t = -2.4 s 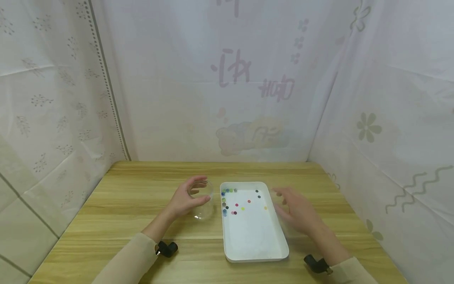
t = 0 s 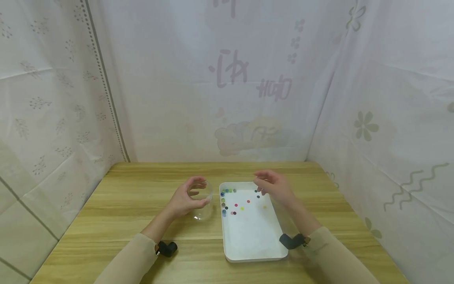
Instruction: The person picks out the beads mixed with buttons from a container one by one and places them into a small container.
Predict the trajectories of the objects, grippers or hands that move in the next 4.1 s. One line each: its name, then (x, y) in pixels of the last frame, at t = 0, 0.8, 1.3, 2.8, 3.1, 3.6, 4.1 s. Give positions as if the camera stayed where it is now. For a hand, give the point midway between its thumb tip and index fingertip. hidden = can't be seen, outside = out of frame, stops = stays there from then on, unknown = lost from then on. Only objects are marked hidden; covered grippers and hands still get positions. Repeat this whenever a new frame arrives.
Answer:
right hand: (262, 179) (246, 181) (240, 185) (235, 192) (234, 193) (233, 193) (231, 197)

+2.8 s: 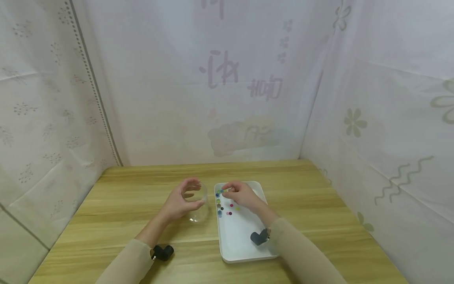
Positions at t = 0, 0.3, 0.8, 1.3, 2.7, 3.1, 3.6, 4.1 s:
yellow-green translucent bead: (219, 201) (219, 201) (219, 201) (219, 201) hidden (219, 202) (220, 197) (223, 190)
right hand: (230, 193) (230, 193) (228, 194) (227, 197) (227, 202) (227, 201) (227, 197) (231, 191)

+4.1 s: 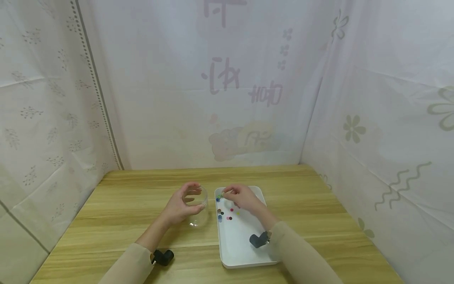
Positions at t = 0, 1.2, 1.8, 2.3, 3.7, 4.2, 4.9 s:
yellow-green translucent bead: (223, 194) (228, 185) (223, 180) (214, 179) (196, 185) (194, 187) (194, 208)
right hand: (231, 195) (236, 187) (231, 182) (223, 181) (205, 186) (203, 188) (206, 185)

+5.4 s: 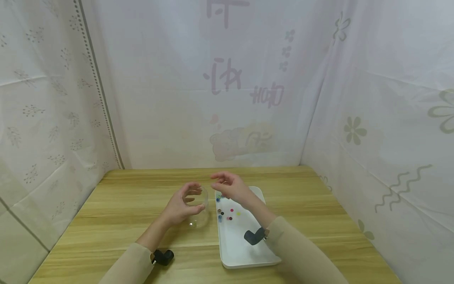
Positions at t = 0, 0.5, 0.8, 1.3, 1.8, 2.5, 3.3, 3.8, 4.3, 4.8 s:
right hand: (219, 183) (229, 185) (231, 186) (233, 188) (233, 192) (229, 197) (227, 209) stops

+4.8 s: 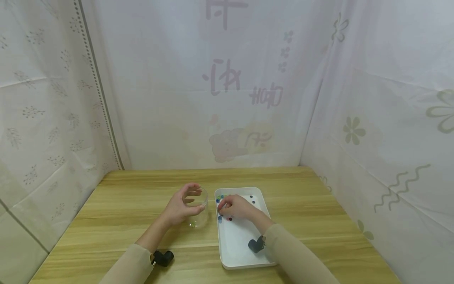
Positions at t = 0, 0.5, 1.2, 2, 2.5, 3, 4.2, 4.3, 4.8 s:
brownish translucent bead: (219, 211) (220, 207) (221, 201) (222, 195) (220, 191) (215, 188) (199, 186) stops
right hand: (227, 213) (227, 209) (229, 204) (231, 197) (227, 193) (224, 190) (207, 187) stops

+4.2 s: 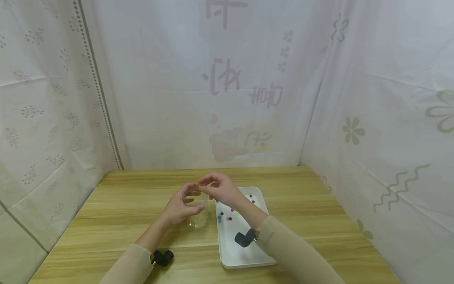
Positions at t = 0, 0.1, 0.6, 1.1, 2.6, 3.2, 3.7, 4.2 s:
right hand: (207, 186) (206, 187) (205, 187) (207, 183) (229, 190) (229, 200) (227, 211) (228, 216)

